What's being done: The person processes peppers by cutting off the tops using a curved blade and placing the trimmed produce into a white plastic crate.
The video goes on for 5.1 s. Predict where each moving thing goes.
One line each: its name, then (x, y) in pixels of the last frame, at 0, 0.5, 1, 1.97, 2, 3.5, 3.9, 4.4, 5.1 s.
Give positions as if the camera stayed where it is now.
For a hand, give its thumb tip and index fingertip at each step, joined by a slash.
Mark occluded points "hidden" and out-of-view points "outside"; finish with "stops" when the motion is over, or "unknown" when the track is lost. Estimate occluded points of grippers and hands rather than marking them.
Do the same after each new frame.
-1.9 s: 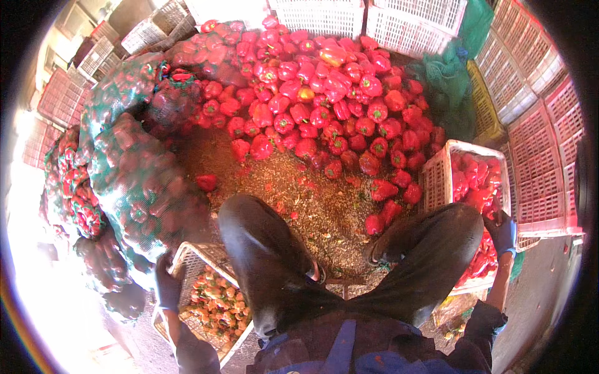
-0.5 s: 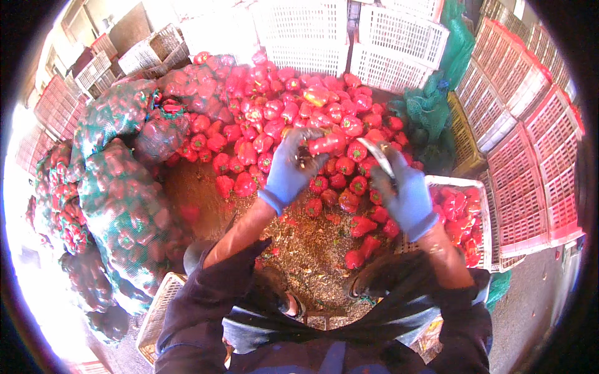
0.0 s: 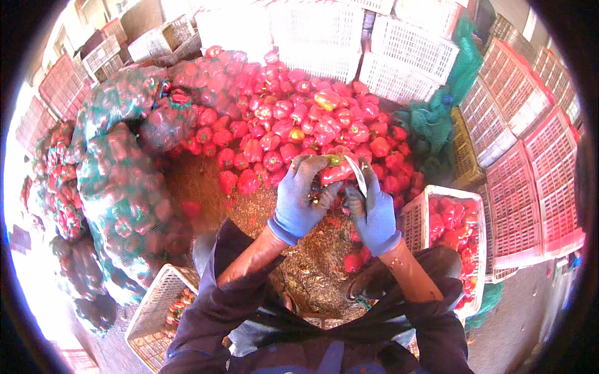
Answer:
curved knife with wooden handle: (358, 176) (367, 170) (388, 168) (378, 180) (375, 177) hidden hidden (341, 188) (455, 210)
red bell pepper: (335, 171) (328, 174) (350, 189) (347, 181) (350, 181) (351, 184) (343, 205) (349, 210) (486, 206)
pale pepper core: hidden hidden hidden hidden hidden hidden hidden (320, 224) (300, 166)
left hand: (339, 183)/(326, 161) (321, 182)/(316, 161) (326, 189)/(336, 169) (339, 195)/(334, 171) (340, 196)/(335, 172) (339, 201)/(333, 186) (332, 219)/(330, 213) (313, 233)/(316, 227) (292, 171)/(307, 148)
right hand: (351, 191)/(368, 159) (345, 188)/(353, 154) (374, 172)/(361, 167) (358, 191)/(362, 164) (355, 192)/(359, 164) (344, 202)/(343, 193) (343, 223)/(341, 216) (346, 223)/(342, 206) (480, 230)/(482, 226)

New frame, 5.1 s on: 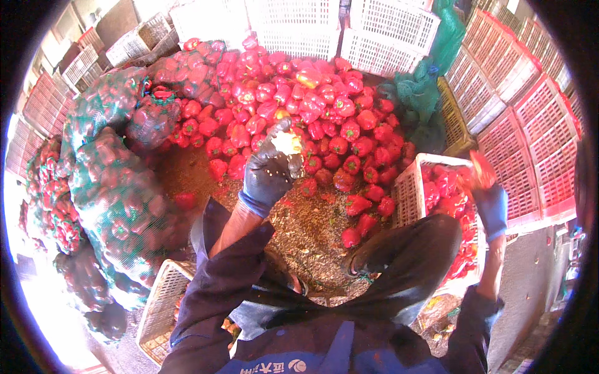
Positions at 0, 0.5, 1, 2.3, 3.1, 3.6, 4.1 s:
curved knife with wooden handle: (449, 175) (506, 185) (447, 145) (392, 141) (377, 143) (375, 152) (393, 146)
pale pepper core: (286, 143) (191, 180) hidden hidden hidden hidden hidden
red bell pepper: (287, 167) (287, 167) (287, 167) (354, 124) (348, 149) (352, 172) (363, 152)
left hand: (279, 148)/(292, 124) (183, 195)/(189, 163) (202, 170)/(198, 154) (355, 143)/(350, 107) (341, 166)/(334, 135) (336, 175)/(351, 152) (348, 158)/(347, 149)
right hand: (477, 196)/(480, 191) (494, 186)/(490, 186) (438, 142)/(427, 141) (382, 154)/(396, 133) (357, 170)/(368, 126) (359, 184)/(356, 141) (374, 169)/(375, 136)

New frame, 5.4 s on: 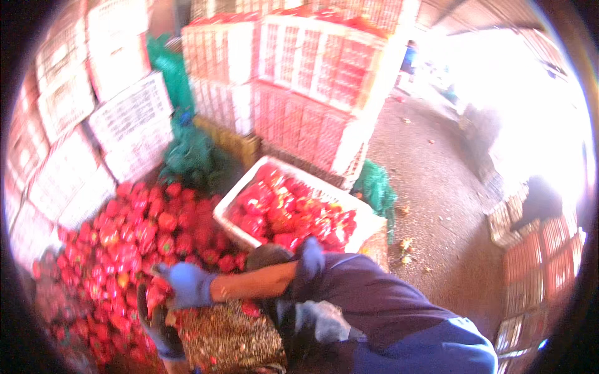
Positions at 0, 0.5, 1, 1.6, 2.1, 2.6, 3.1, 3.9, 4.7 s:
curved knife with wooden handle: (157, 273) (165, 253) (239, 199) (305, 154) (303, 172) (301, 187) (267, 214) (156, 303) (155, 299)
red bell pepper: (157, 293) (168, 273) (213, 194) (299, 164) hidden hidden hidden hidden hidden
pale pepper core: hidden hidden (137, 318) (127, 332) hidden hidden hidden hidden hidden
large red bell pepper: (228, 285) (228, 285) (228, 285) (228, 285) (228, 285) (231, 279) (197, 266) (139, 315) (149, 321)
left hand: (158, 308)/(142, 287) (166, 291)/(152, 273) (138, 313)/(131, 301) (130, 337)/(117, 326) outside (233, 287)/(222, 276) (194, 267)/(196, 262) (162, 321)/(129, 303) (148, 327)/(142, 309)
right hand: (171, 305)/(153, 263) (185, 271)/(170, 242) (224, 196)/(229, 176) (296, 174)/(298, 157) (290, 193)/(295, 176) (290, 197)/(296, 180) (291, 195)/(296, 179) (165, 330)/(146, 278) (159, 327)/(142, 294)

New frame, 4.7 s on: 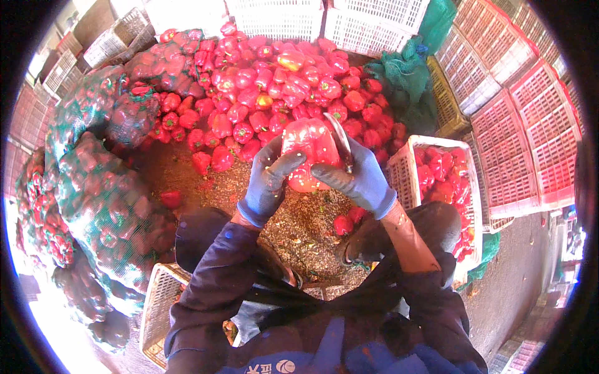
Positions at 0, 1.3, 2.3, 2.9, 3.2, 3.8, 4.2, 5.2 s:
curved knife with wooden handle: (343, 143) (369, 151) (398, 139) (378, 147) (358, 149) (414, 133) (492, 179) (445, 186)
large red bell pepper: (310, 152) (326, 158) (376, 158) (339, 176) (330, 176) (417, 154) hidden hidden
left hand: (301, 156)/(305, 135) (316, 155)/(316, 158) (286, 149)/(275, 142) (325, 179)/(317, 145) (316, 177)/(306, 140) (260, 148)/(267, 132) (146, 202)/(142, 188) (142, 222)/(137, 217)
right hand: (317, 167)/(326, 126) (342, 172)/(344, 158) (374, 159)/(378, 139) (351, 159)/(359, 146) (332, 172)/(349, 138) (400, 152)/(423, 129) (476, 188)/(492, 175) (432, 186)/(438, 179)

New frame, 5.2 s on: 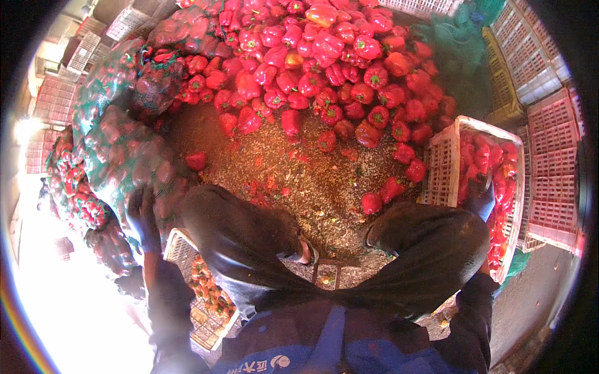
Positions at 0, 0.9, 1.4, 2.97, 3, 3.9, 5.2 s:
curved knife with wooden handle: (489, 182) (495, 188) (474, 76) (326, 90) (323, 92) (358, 94) (374, 98)
red bell pepper: (291, 122) (305, 102) (249, 38) (244, 107) (249, 110) (278, 146) (330, 141)
left hand: (153, 193)/(150, 187) (305, 111)/(294, 98) (297, 60)/(273, 9) (266, 113)/(275, 65) (277, 117)/(280, 69) (291, 146)/(304, 97) (319, 133)/(325, 111)
right hand: (474, 178)/(482, 171) (484, 181)/(487, 174) (476, 89)/(457, 74) (288, 130)/(311, 71) (289, 133)/(310, 70) (328, 140)/(319, 87) (347, 127)/(344, 89)

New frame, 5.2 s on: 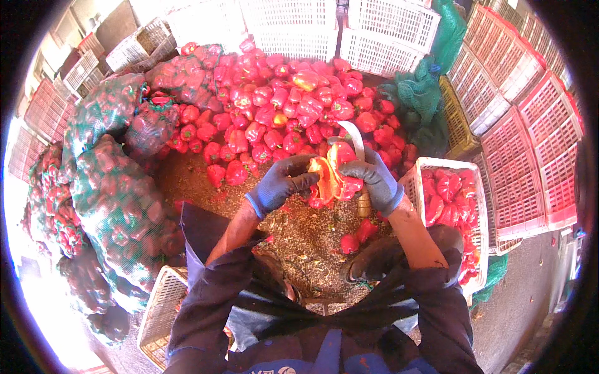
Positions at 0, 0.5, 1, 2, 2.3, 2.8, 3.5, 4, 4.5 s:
curved knife with wooden handle: (358, 148) (340, 157) (361, 152) (413, 169) (463, 164) (511, 184) (459, 165) (391, 141) (382, 138)
red bell pepper: (334, 175) (322, 175) (339, 179) (410, 138) (467, 136) (502, 180) hidden hidden hidden
long red bell pepper: hidden hidden hidden hidden hidden (333, 169) (392, 140) (360, 157) (360, 168)
left hand: (317, 176)/(319, 161) (314, 172)/(305, 159) (322, 186)/(320, 174) (284, 168)/(282, 167) (306, 173)/(294, 164) (342, 171)/(330, 161) (382, 147)/(382, 130) (341, 161)/(358, 156) (354, 184)/(363, 181)
right hand: (341, 168)/(337, 143) (322, 178)/(323, 153) (350, 167)/(342, 147) (421, 132)/(414, 129) (476, 132)/(466, 125) (494, 180)/(510, 169) (444, 164)/(444, 157) (378, 149)/(367, 145) (371, 145)/(363, 143)

